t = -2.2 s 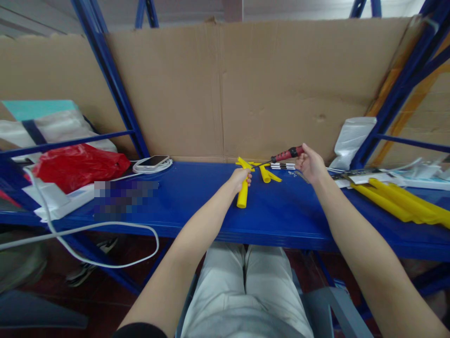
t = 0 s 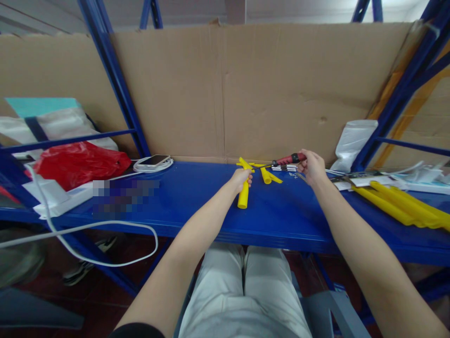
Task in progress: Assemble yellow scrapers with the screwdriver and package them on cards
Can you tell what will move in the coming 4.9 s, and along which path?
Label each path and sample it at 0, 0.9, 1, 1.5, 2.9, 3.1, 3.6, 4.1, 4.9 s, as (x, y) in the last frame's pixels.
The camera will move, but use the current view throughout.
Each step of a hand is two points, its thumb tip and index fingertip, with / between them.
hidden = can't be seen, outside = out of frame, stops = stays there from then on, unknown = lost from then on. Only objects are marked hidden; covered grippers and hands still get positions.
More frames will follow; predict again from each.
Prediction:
red and black screwdriver: (285, 161) (284, 158) (284, 158) (287, 160) (260, 186) stops
left hand: (251, 173)/(252, 171) (252, 173)/(252, 171) (252, 173)/(252, 171) (251, 171)/(251, 168) (250, 170)/(250, 168) (251, 171)/(251, 168) (252, 170)/(251, 168) (256, 170)/(256, 168) (264, 181)/(267, 168)
right hand: (299, 147)/(302, 153) (294, 147)/(301, 154) (295, 146)/(302, 153) (298, 145)/(305, 152) (272, 184)/(276, 184) (292, 176)/(289, 176) (302, 182)/(293, 176) (293, 182)/(292, 183) (274, 169)/(274, 171)

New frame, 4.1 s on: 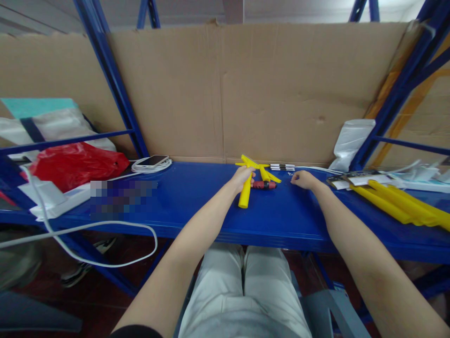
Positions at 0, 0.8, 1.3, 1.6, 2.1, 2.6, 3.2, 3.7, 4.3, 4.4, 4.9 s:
left hand: (255, 170)/(255, 168) (262, 181)/(266, 168) (265, 179)/(268, 165) (265, 178)/(268, 164) (263, 174)/(265, 158) (258, 181)/(268, 164) (254, 179)/(263, 162) (253, 181)/(256, 162) stops
right hand: (292, 181)/(290, 183) (272, 169)/(273, 171) (271, 169)/(273, 170) (271, 168)/(275, 164) (273, 164)/(272, 165) (270, 166)/(274, 168) (293, 171)/(288, 169) (300, 182)/(292, 174) (298, 180)/(294, 182) stops

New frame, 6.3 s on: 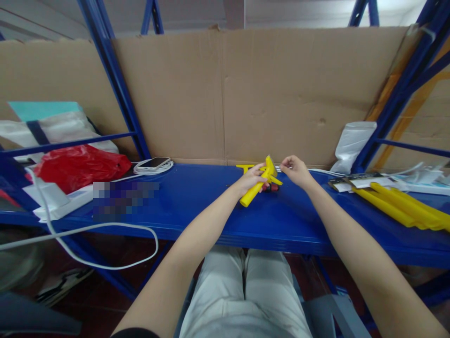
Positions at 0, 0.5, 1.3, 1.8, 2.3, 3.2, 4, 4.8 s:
red and black screwdriver: (266, 188) (266, 188) (263, 187) (263, 180) (285, 165) (289, 157) (287, 156) (282, 157)
yellow plastic scraper: (256, 188) (257, 189) (253, 183) (250, 181) (248, 183) (250, 186) (249, 186) (246, 186)
left hand: (267, 181)/(268, 162) (268, 184)/(271, 165) (261, 174)/(258, 160) (256, 171)/(251, 158) (256, 173)/(248, 162) (258, 179)/(255, 165) (257, 179)/(254, 166) (254, 177)/(246, 165)
right hand: (278, 166)/(284, 165) (271, 168)/(278, 166) (264, 184)/(270, 184) (265, 180)/(272, 182) (295, 147)/(300, 155) (310, 142)/(310, 151) (308, 142)/(310, 150) (301, 142)/(300, 150)

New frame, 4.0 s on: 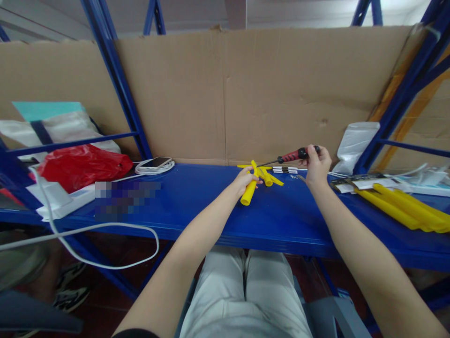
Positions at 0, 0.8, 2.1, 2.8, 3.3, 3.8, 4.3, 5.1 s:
right hand: (311, 143)/(312, 150) (303, 142)/(302, 151) (308, 142)/(310, 155) (308, 142)/(309, 153) (307, 144)/(308, 153) (310, 140)/(307, 153) (305, 143)/(309, 154) (301, 145)/(306, 153)

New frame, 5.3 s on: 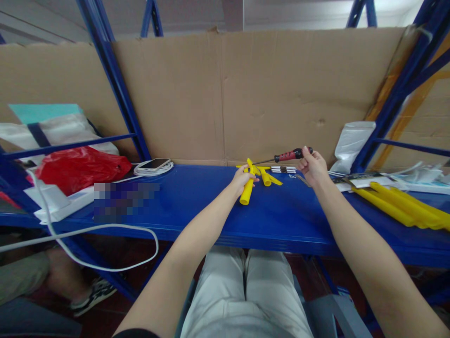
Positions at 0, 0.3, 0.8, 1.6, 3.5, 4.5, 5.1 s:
red and black screwdriver: (285, 157) (289, 156) (284, 169) (261, 189) stops
left hand: (255, 177)/(250, 164) (257, 178)/(252, 163) (254, 176)/(247, 162) (254, 175)/(249, 160) (254, 178)/(251, 170) (249, 174)/(249, 166) (246, 175)/(247, 170)
right hand: (301, 143)/(308, 154) (306, 141)/(315, 157) (291, 150)/(303, 160) (266, 188)/(276, 189) (284, 167)/(293, 166) unknown

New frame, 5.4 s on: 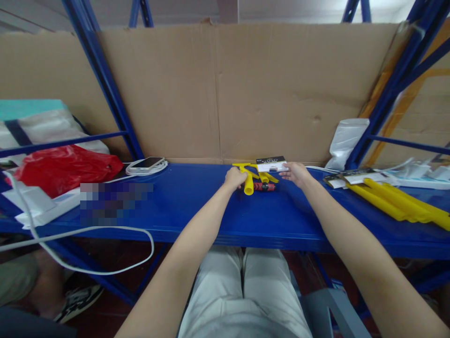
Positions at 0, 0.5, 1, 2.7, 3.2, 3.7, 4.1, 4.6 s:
yellow plastic scraper: (248, 182) (248, 182) (241, 169) (265, 180) (271, 183) (270, 182) (270, 185) (272, 186)
black and white packaging card: (271, 164) (270, 162) (270, 161) (257, 162) (257, 161) (253, 163) (251, 166) (251, 166)
left hand: (247, 175)/(246, 178) (253, 178)/(251, 181) (240, 161)/(239, 164) (251, 159)/(252, 161) (253, 158)/(250, 159) (249, 164)/(244, 154) (248, 168)/(244, 156) (247, 169)/(243, 156)
right hand: (282, 165)/(280, 164) (282, 163)/(281, 162) (282, 160)/(282, 160) (268, 161)/(270, 163) (269, 161)/(272, 162) (267, 165)/(271, 158) (258, 170)/(263, 165) (259, 176)/(253, 172)

